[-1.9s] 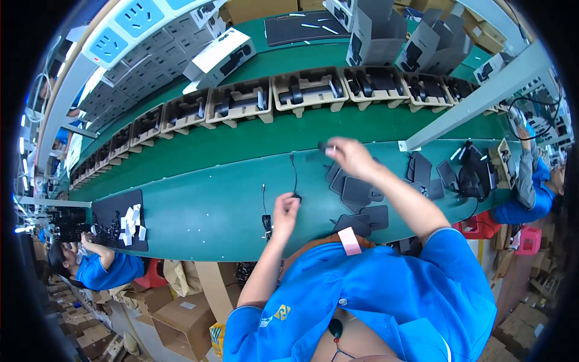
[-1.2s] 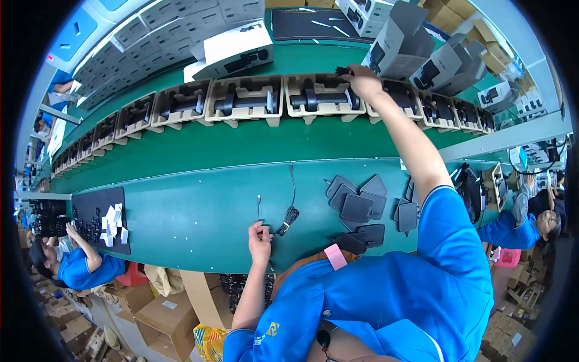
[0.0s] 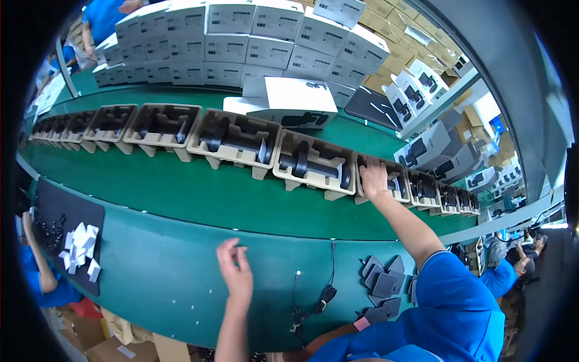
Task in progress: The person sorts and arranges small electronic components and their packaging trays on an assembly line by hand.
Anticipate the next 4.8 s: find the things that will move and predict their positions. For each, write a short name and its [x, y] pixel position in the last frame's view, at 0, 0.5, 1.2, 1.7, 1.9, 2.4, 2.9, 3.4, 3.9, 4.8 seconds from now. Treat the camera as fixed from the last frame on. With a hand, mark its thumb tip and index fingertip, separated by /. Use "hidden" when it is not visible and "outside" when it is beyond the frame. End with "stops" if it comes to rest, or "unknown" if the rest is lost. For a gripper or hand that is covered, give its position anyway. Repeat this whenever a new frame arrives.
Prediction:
white product box: [294, 102] [294, 102] [294, 102] [294, 102] [294, 102] [293, 103] [195, 53] [190, 62] stops
white product box: [321, 34] [321, 34] [306, 40] [380, 113] [363, 113] stops
white product box: [364, 50] [364, 50] [354, 60] [426, 149] [394, 141] [393, 134] [398, 133] [415, 130] stops
white product box: [309, 63] [309, 63] [309, 63] [309, 63] [309, 63] [309, 63] [309, 63] [309, 63] [293, 56] [274, 52]
white product box: [348, 74] [348, 74] [348, 74] [348, 74] [348, 74] [348, 74] [348, 74] [348, 74] [328, 67] [322, 61]
left hand: [241, 252]/[238, 242] [264, 67]/[266, 54] [304, 19]/[290, 27] [355, 152]/[361, 147] [332, 155]/[336, 149] [276, 90]/[269, 94] [189, 54]/[190, 44] [259, 62]/[258, 47] [284, 47]/[267, 42] [236, 67]/[215, 66]
right hand: [364, 167]/[365, 162] [396, 73]/[399, 70] [375, 56]/[368, 58] [436, 177]/[437, 162] [448, 182]/[450, 173] [392, 107]/[394, 104] [395, 144]/[393, 134] [338, 78]/[340, 65] [342, 54]/[351, 64] [346, 80]/[348, 79]

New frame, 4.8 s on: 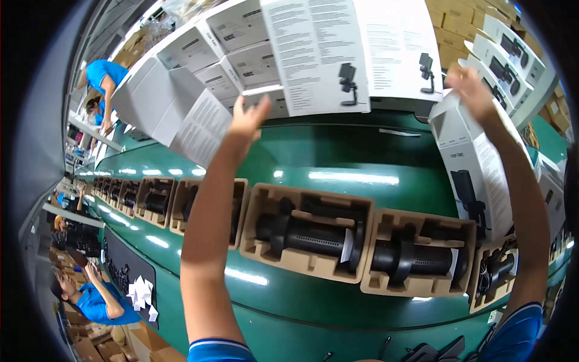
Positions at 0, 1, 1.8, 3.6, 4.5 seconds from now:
white product box: [185, 122] [185, 122] [198, 133] [121, 160] [121, 160]
white product box: [318, 54] [340, 91] [358, 105] stops
white product box: [401, 50] [409, 74] [465, 126] [242, 117] [242, 117]
white product box: hidden [242, 33] [242, 33] [164, 85] [183, 124]
white product box: hidden hidden hidden [255, 35] [254, 91]
left hand: [266, 101]/[244, 101] [316, 105]/[287, 79] [188, 118]/[182, 100] [118, 100]/[126, 89] [185, 151]/[179, 142]
right hand: [450, 82]/[450, 75] [373, 27]/[377, 6] [485, 113]/[489, 89] outside [195, 137]/[206, 125]

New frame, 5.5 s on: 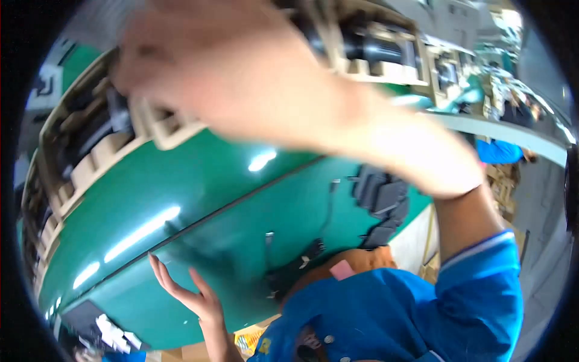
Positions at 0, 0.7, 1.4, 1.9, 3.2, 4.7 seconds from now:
coiled black USB cable: [314, 249] [314, 249] [330, 223] [391, 218] [392, 217] [375, 98]
black square pop filter: hidden [413, 161] [413, 161] [410, 164] [462, 63] [483, 83]
left hand: [191, 268]/[161, 258] [307, 251]/[306, 237] [334, 223]/[327, 229] [401, 208]/[390, 201] [398, 230]/[384, 211] [275, 176]/[246, 165]
right hand: [174, 95]/[162, 77] [420, 212]/[420, 203] [385, 193]/[389, 177] [419, 173]/[408, 167] [438, 71]/[443, 54] [392, 122]/[379, 115]

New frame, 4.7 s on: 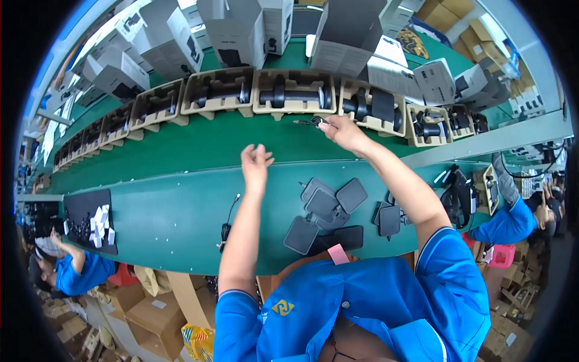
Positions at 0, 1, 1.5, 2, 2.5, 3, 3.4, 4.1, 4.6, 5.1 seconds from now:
coiled black USB cable: [317, 121] [341, 145] [371, 99] [361, 104] [351, 108] [354, 106] [368, 117] stops
coiled black USB cable: [225, 233] [225, 233] [225, 233] [225, 233] [225, 233] [225, 233] [225, 233] [225, 233] [225, 233] [201, 232]
black square pop filter: [351, 195] [351, 195] [351, 195] [351, 195] [351, 195] [351, 195] [327, 195] [330, 100] [311, 100] [320, 103]
cardboard tray with microphone: [294, 92] [294, 92] [297, 102] [299, 100] [296, 112] [302, 114] stops
left hand: [265, 146]/[257, 145] [326, 124]/[344, 128] [347, 125]/[348, 116] [325, 126]/[328, 112] [303, 137]/[312, 123] [295, 172]/[298, 152] [309, 204]/[308, 187] [286, 197]/[285, 190] [259, 203]/[256, 194] [197, 243]/[190, 240]
right hand: [321, 130]/[321, 131] [342, 148]/[343, 141] [369, 106]/[373, 103] [352, 111]/[358, 109] [354, 112]/[355, 111] [355, 110]/[359, 106] [336, 196]/[351, 192] [343, 94]/[346, 85] [318, 97]/[319, 83] [288, 205]/[284, 195]

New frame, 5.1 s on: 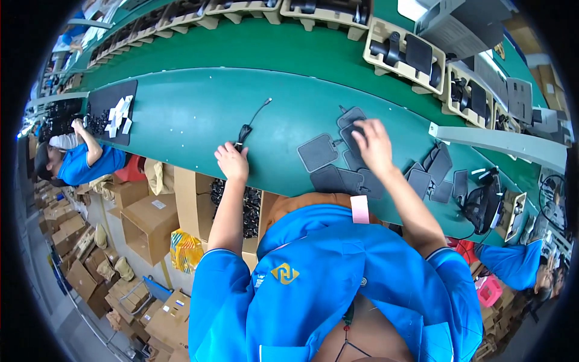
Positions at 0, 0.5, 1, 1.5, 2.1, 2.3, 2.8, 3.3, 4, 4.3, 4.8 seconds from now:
coiled black USB cable: [242, 137] [302, 128] [331, 155] [425, 54] [392, 33] [384, 28] [383, 31] [393, 44] stops
black square pop filter: [355, 138] [355, 138] [355, 138] [355, 138] [355, 138] [355, 138] [355, 138] [355, 138] [355, 138] [326, 129] [318, 122]
black square pop filter: [318, 152] [318, 152] [318, 152] [318, 152] [318, 152] [318, 152] [318, 152] [318, 152] [318, 152] [292, 148] [301, 162]
cardboard tray with microphone: [404, 56] [404, 56] [404, 56] [404, 56] [404, 56] [404, 56] [408, 51] [416, 54] [419, 59] stops
cardboard tray with microphone: [326, 11] [326, 11] [326, 11] [326, 11] [326, 11] [326, 11] [331, 6] [322, 35] [328, 30] stops
left hand: [240, 145]/[234, 139] [301, 136]/[297, 127] [330, 154]/[331, 142] [311, 144]/[308, 127] [303, 148]/[301, 132] [302, 147]/[301, 132] [321, 43]/[319, 25] [310, 51]/[316, 43] [308, 63]/[317, 48] [297, 131]/[291, 114] [306, 121]/[303, 118]
right hand: [357, 134]/[358, 123] [331, 124]/[327, 116] [334, 151]/[329, 132] [416, 56]/[420, 61] [382, 39]/[390, 43] [388, 39]/[395, 40] [386, 53]/[392, 45] [394, 57]/[400, 57] [383, 132]/[392, 123] [343, 140]/[352, 126] [329, 125]/[334, 113]

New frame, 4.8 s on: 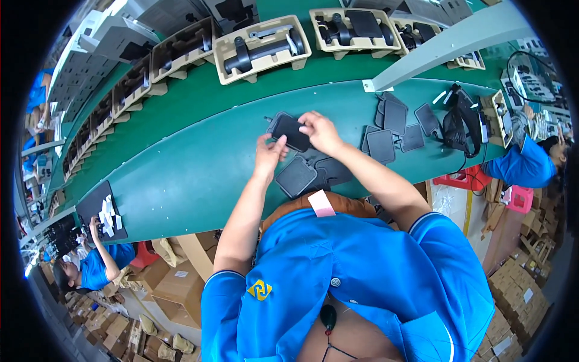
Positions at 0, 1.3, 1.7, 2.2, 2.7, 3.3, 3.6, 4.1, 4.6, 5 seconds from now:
black square pop filter: [292, 132] [266, 36] [274, 35] [274, 35] [274, 35] hidden hidden hidden hidden hidden
black square pop filter: [296, 176] [285, 177] [256, 163] [235, 162] [208, 29] hidden hidden hidden hidden hidden
black square pop filter: hidden [296, 184] [280, 163] [248, 168] [248, 168] [248, 168] [248, 168] hidden hidden hidden
left hand: [282, 138]/[278, 136] [277, 175]/[274, 171] [243, 159]/[245, 160] [225, 161]/[232, 159] [219, 181]/[225, 177] [216, 237]/[214, 235] [262, 256]/[261, 257] [263, 263]/[270, 268] [265, 257]/[276, 253] [263, 259]/[268, 251]
right hand: [304, 131]/[303, 118] [276, 55]/[278, 43] [271, 142]/[269, 135] [254, 164]/[238, 162] [217, 12]/[216, 8] [209, 30]/[211, 17] [181, 158]/[170, 154] [242, 245]/[246, 239] [250, 248]/[246, 236] [251, 248]/[251, 238]

